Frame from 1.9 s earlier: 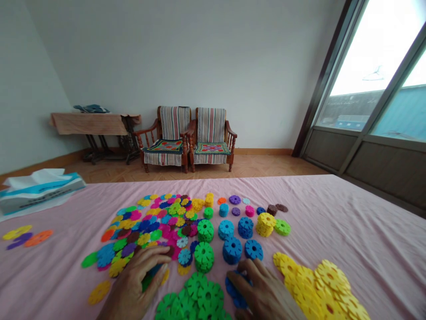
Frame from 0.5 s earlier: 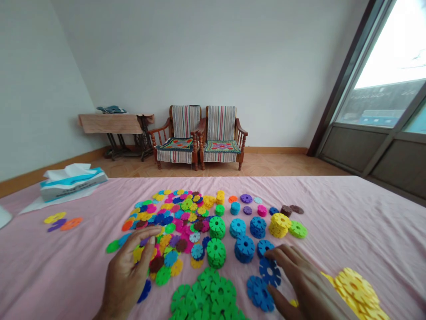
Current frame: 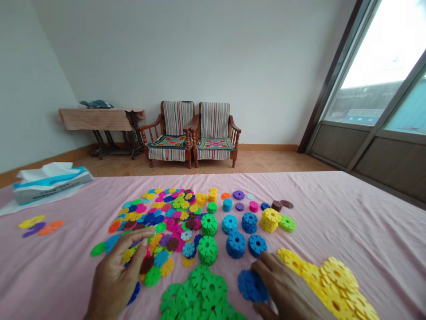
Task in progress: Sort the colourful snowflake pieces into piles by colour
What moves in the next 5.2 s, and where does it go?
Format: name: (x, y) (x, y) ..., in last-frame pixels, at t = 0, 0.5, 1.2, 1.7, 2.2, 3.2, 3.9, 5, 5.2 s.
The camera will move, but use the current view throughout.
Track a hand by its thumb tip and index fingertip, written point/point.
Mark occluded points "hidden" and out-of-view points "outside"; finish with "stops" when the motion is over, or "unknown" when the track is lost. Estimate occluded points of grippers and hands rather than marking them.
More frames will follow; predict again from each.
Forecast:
blue snowflake disc: (256, 285) (247, 282) (247, 283) (247, 283) hidden hidden hidden hidden hidden
blue snowflake disc: (258, 244) (258, 244) (257, 244) (271, 228) (257, 279) (247, 282) (247, 282) hidden hidden
blue snowflake disc: hidden hidden hidden (257, 244) (257, 244) (257, 244) (258, 245) (249, 283) (249, 283)
right hand: (266, 300)/(254, 280) (255, 298)/(243, 273) (258, 250)/(254, 231) (271, 234)/(269, 214) (264, 287)/(251, 250) (288, 223)/(286, 220) (259, 252)/(256, 238) (265, 248)/(262, 234) (258, 255)/(254, 235)

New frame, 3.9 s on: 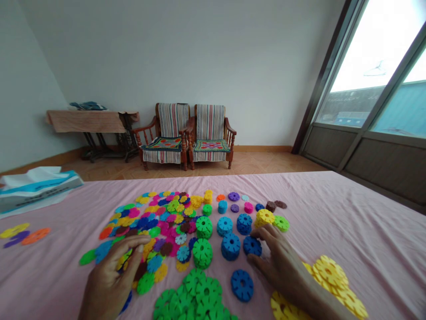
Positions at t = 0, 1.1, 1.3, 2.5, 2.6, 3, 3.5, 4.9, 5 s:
blue snowflake disc: (252, 246) (244, 286) stops
blue snowflake disc: hidden (251, 246) (252, 246) (264, 222) (263, 213) (245, 216) (245, 221) stops
right hand: (254, 253)/(251, 239) (260, 249)/(256, 235) (253, 256)/(249, 236) (262, 228)/(263, 218) (261, 220)/(262, 211) (246, 221)/(244, 211) (245, 214)/(244, 202) (248, 231)/(243, 219) (249, 231)/(244, 221)

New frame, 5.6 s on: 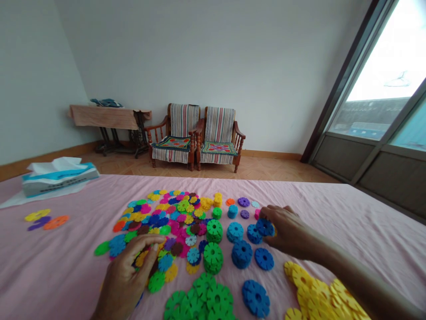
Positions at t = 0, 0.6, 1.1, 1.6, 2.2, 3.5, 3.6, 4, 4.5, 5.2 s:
blue snowflake disc: (265, 228) (266, 256) (266, 255) (266, 255) (266, 255) hidden hidden hidden hidden hidden
right hand: (269, 237)/(260, 225) (272, 265)/(262, 245) (254, 238)/(252, 226) (255, 236)/(253, 225) outside/(251, 284) (272, 268)/(266, 241) (269, 270)/(264, 242) (266, 267)/(260, 239) (270, 266)/(264, 243) (277, 270)/(270, 253)

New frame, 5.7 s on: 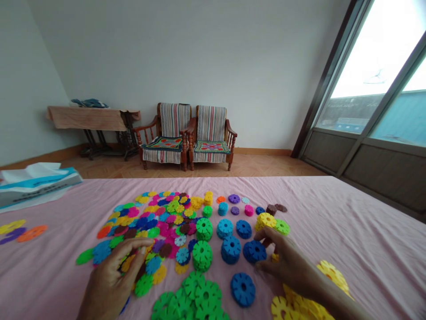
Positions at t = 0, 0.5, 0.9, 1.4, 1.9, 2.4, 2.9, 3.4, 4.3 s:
blue snowflake disc: (256, 251) (262, 232) (252, 269) (243, 288) stops
dark blue snowflake disc: hidden hidden hidden (254, 252) (254, 252) (254, 252) (266, 237) (250, 225) (245, 227)
right hand: (265, 262)/(258, 243) (266, 231)/(266, 247) (254, 262)/(268, 280) (248, 276)/(260, 287) (266, 245)/(266, 244) (258, 262)/(252, 237) (265, 246)/(261, 226) (250, 233)/(246, 218) (251, 234)/(237, 218)

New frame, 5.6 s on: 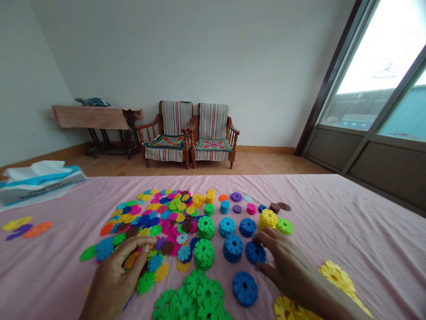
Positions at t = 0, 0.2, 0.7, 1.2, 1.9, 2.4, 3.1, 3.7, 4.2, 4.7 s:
blue snowflake disc: (256, 252) (258, 251) (260, 258) (255, 254) (258, 251) (245, 283) stops
dark blue snowflake disc: hidden hidden hidden hidden hidden (253, 249) (254, 252) (257, 252) (263, 245) (267, 244)
right hand: (260, 262)/(253, 244) (264, 258)/(259, 242) (267, 269)/(261, 249) (256, 282)/(246, 259) (264, 258)/(258, 241) (253, 299)/(239, 270) (259, 263)/(253, 247) (261, 262)/(252, 241) (265, 255)/(260, 252) (270, 248)/(263, 252)

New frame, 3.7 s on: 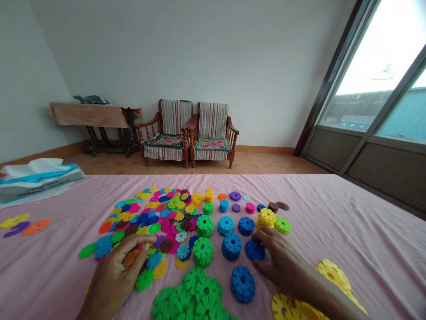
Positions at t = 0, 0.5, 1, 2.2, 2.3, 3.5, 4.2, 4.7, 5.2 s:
dark blue snowflake disc: (255, 250) (261, 243) (265, 242) (245, 222) stops
blue snowflake disc: (232, 244) (232, 244) (232, 244) (232, 244) (232, 244) (232, 244) (231, 243) (232, 243) (244, 275)
right hand: (259, 260)/(250, 239) (262, 253)/(258, 250) (267, 246)/(261, 250) (250, 230)/(240, 211) (253, 234)/(238, 214) (235, 254)/(230, 242) (237, 254)/(235, 241) (235, 247)/(233, 233) (254, 287)/(241, 255)

